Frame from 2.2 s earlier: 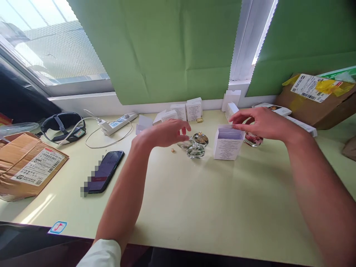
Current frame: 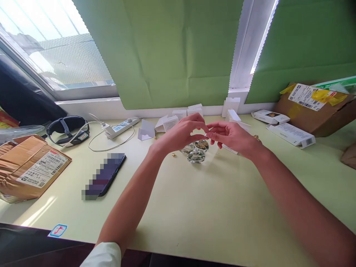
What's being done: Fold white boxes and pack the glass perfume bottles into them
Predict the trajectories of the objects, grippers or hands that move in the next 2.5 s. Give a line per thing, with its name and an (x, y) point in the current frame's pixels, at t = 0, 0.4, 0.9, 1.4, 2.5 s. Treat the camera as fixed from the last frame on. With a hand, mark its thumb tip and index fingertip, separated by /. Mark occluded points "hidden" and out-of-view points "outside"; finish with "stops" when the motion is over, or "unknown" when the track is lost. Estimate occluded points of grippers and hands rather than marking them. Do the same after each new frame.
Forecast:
round glass perfume bottle with green contents: (196, 156) (196, 156) (197, 156) (201, 157) (211, 158)
small silver spray nozzle: (206, 135) (225, 121) (251, 106) (247, 108) (210, 149)
left hand: (206, 137)/(209, 136) (201, 151)/(201, 139) (192, 158)/(193, 153) (196, 157)/(198, 154) (208, 160)/(204, 158)
right hand: (207, 136)/(203, 130) (225, 122)/(222, 118) (254, 105)/(250, 103) (249, 107)/(245, 105) (213, 149)/(210, 151)

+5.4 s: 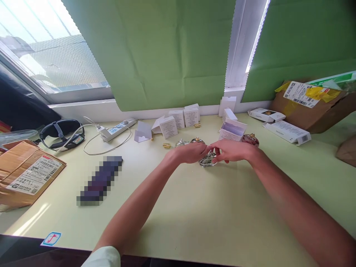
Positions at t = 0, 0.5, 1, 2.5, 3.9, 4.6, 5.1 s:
left hand: (214, 148)/(208, 157) (213, 148)/(209, 158) (212, 148)/(209, 158) (181, 139)/(189, 138) (178, 143)/(185, 142) stops

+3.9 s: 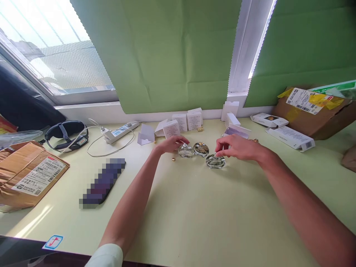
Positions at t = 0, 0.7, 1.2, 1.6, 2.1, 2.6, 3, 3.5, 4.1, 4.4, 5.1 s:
round glass perfume bottle with green contents: (215, 161) (215, 161) (215, 161) (215, 161) (217, 164) (217, 164) (217, 163) (218, 163) (213, 168) (212, 168) (214, 166)
small silver spray nozzle: (216, 154) (216, 155) (217, 155) (217, 153) (218, 157) (218, 156) (218, 156) (219, 155) (214, 161) (213, 162) (215, 158)
left hand: (182, 146)/(188, 145) (181, 149)/(190, 147) (183, 146)/(188, 146) (186, 125)/(188, 124) (226, 148)/(229, 150) (229, 150)/(232, 152) (228, 150)/(231, 151) (216, 134)/(221, 133) (183, 146)/(191, 144) (186, 144)/(191, 143) (186, 144)/(191, 140)
right hand: (216, 156)/(220, 156) (217, 155)/(214, 156) (218, 155)/(216, 156) (219, 157)/(215, 153) (213, 167)/(211, 161) (214, 167)/(211, 159) (214, 167)/(211, 158) (215, 167)/(214, 157) (214, 172)/(211, 163) (212, 171)/(210, 163) (213, 169)/(212, 162)

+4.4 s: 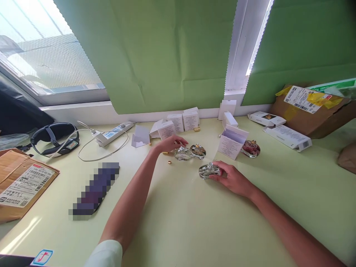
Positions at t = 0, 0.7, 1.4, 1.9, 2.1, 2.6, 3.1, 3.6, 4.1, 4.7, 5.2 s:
round glass perfume bottle with green contents: (210, 171) (212, 169) (213, 164) (213, 164) (213, 164) (213, 164) (213, 164) (213, 164) stops
small silver spray nozzle: (211, 165) (213, 161) (214, 157) hidden hidden hidden hidden hidden hidden hidden hidden
silver cylindrical bottle cap: hidden (185, 142) (187, 130) (211, 152) (212, 152) (213, 151) (208, 145) (209, 149) (210, 155) (215, 155) hidden
left hand: (182, 146)/(188, 145) (183, 146)/(188, 141) (184, 134)/(186, 127) (208, 153)/(216, 146) (209, 153)/(218, 146) (212, 157)/(221, 148) (212, 152)/(218, 137) (206, 155)/(211, 147) (208, 158)/(213, 155) (218, 159)/(222, 152) (247, 161)/(241, 157)
right hand: (210, 175)/(208, 166) (211, 172)/(210, 164) (212, 169)/(211, 159) (213, 168)/(211, 158) (213, 168)/(211, 158) (212, 169)/(210, 158) (213, 168)/(211, 158) (213, 168)/(211, 158) (213, 168)/(210, 159) (212, 168)/(211, 159) (211, 175)/(209, 168)

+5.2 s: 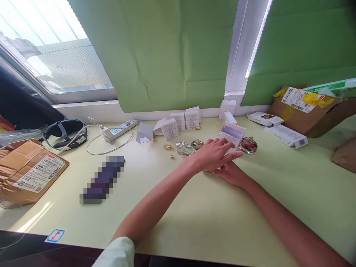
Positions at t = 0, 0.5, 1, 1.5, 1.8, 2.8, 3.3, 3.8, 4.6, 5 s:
open white perfume box: (232, 136) (232, 136) (232, 136) (232, 136) (232, 136) (229, 143) stops
round glass perfume bottle with green contents: (211, 161) (211, 163) (211, 166) (259, 115) (250, 117) (234, 126) (237, 127) (235, 128) (230, 131) (229, 132)
silver cylindrical bottle cap: hidden hidden hidden (279, 97) (261, 103) (243, 112) (243, 114) (240, 115) (234, 121) (233, 123)
left hand: (242, 153)/(237, 151) (236, 154)/(232, 155) (235, 141)/(235, 143) (219, 137)/(226, 118) (220, 139)/(230, 118) (220, 135)/(223, 122) (218, 136)/(223, 136) (219, 135)/(223, 133) stops

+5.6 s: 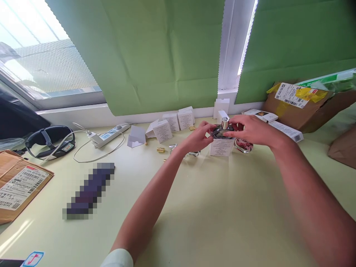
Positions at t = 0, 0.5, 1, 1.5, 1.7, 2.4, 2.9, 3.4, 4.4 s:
silver cylindrical bottle cap: (225, 123) (224, 126) (223, 126) (223, 127) (223, 127) (221, 128) (220, 130) (217, 133) hidden
left hand: (212, 137)/(220, 130) (219, 137)/(221, 131) (219, 138)/(220, 132) (219, 138)/(220, 135) (219, 137)/(219, 133) (216, 138)/(217, 136) (218, 138)/(218, 135) (217, 128)/(213, 138) (215, 134)/(217, 133)
right hand: (223, 133)/(230, 133) (222, 136)/(229, 137) (223, 133)/(224, 129) (223, 133)/(220, 128) (223, 132)/(221, 127) (222, 133)/(223, 133) (221, 136)/(222, 135) (228, 132)/(225, 132) unknown

